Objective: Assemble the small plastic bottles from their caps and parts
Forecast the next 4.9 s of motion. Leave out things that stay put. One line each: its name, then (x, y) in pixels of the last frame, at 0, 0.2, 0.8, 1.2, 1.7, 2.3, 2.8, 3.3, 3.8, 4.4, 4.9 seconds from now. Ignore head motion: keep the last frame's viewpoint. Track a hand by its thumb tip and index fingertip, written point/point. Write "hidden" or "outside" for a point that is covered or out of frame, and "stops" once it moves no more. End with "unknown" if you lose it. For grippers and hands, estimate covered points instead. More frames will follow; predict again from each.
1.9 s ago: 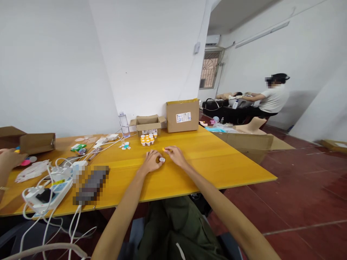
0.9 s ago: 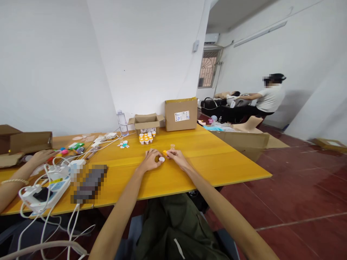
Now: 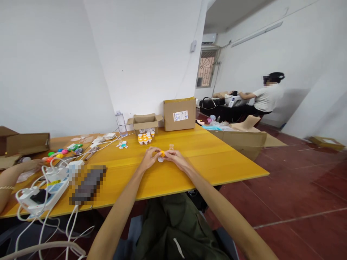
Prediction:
left hand: (161, 153)/(162, 153) (161, 153)/(162, 153) (156, 152)/(159, 151) (158, 159)/(161, 154) stops
right hand: (164, 153)/(161, 156) (164, 154)/(161, 156) (161, 156)/(160, 155) (160, 158)/(160, 156) (160, 160)/(159, 157) (160, 161)/(158, 157) (160, 161)/(157, 157) (159, 161)/(158, 157) (159, 159)/(158, 158) (174, 149)/(171, 150) (168, 154)/(167, 154)

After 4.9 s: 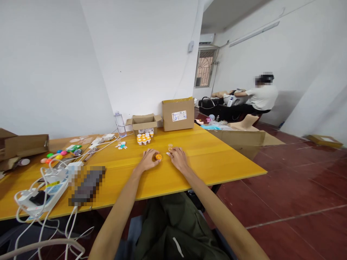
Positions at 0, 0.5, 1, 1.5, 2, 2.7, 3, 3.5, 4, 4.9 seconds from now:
small white plastic disc: (168, 154) (167, 150) (165, 149) (162, 150) stops
tiny white plastic part: (145, 152) (146, 154) (148, 153) (155, 150) (158, 150) hidden hidden hidden hidden hidden
left hand: (159, 160)/(160, 155) (146, 154)/(147, 154) (148, 152)/(149, 155) (157, 150)/(156, 150) (160, 152)/(159, 151) (161, 152)/(162, 151) stops
right hand: (167, 154)/(166, 154) (168, 151)/(166, 153) (166, 150)/(164, 152) (163, 151)/(161, 154) (163, 151)/(161, 155) (162, 151)/(160, 156) stops

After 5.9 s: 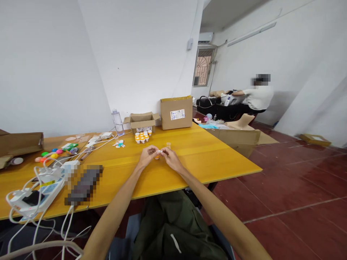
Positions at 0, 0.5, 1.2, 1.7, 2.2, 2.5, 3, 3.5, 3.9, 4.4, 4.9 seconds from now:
small white plastic disc: (160, 151) (160, 151) (161, 151) (161, 152) (161, 151) (161, 151) (155, 147) (152, 146) (154, 147) (159, 152) (160, 152)
tiny white plastic part: hidden hidden hidden hidden hidden hidden hidden (171, 154) (167, 151) (164, 150) (163, 150)
left hand: (161, 152)/(158, 152) (161, 152)/(157, 152) (161, 152)/(157, 152) (161, 152)/(158, 152) (161, 151)/(159, 151) (161, 151)/(159, 152) (157, 147)/(153, 148) (155, 147)/(151, 146) (156, 148)/(154, 147) (161, 153)/(159, 151) (162, 154)/(160, 153)
right hand: (160, 153)/(160, 155) (158, 153)/(158, 155) (158, 153)/(158, 155) (158, 153)/(159, 155) (160, 152)/(159, 154) (161, 153)/(159, 154) (170, 148)/(167, 147) (170, 154)/(169, 154) (166, 152)/(165, 153) (164, 148)/(165, 151) (161, 150)/(161, 150)

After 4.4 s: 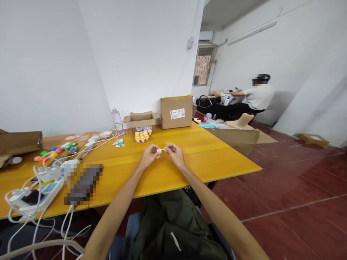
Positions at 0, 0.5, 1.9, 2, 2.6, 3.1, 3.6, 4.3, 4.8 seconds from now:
right hand: (164, 147)/(165, 150) (161, 149)/(161, 149) (161, 151)/(161, 151) (160, 151)/(161, 151) stops

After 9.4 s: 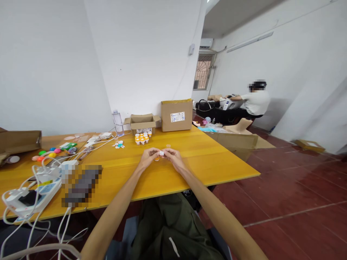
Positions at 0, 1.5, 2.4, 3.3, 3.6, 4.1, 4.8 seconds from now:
left hand: (162, 153)/(160, 153) (161, 153)/(160, 153) (161, 153)/(160, 153) (160, 152)/(160, 153) (161, 154)/(162, 155) (160, 163)/(159, 156) (159, 161)/(158, 158)

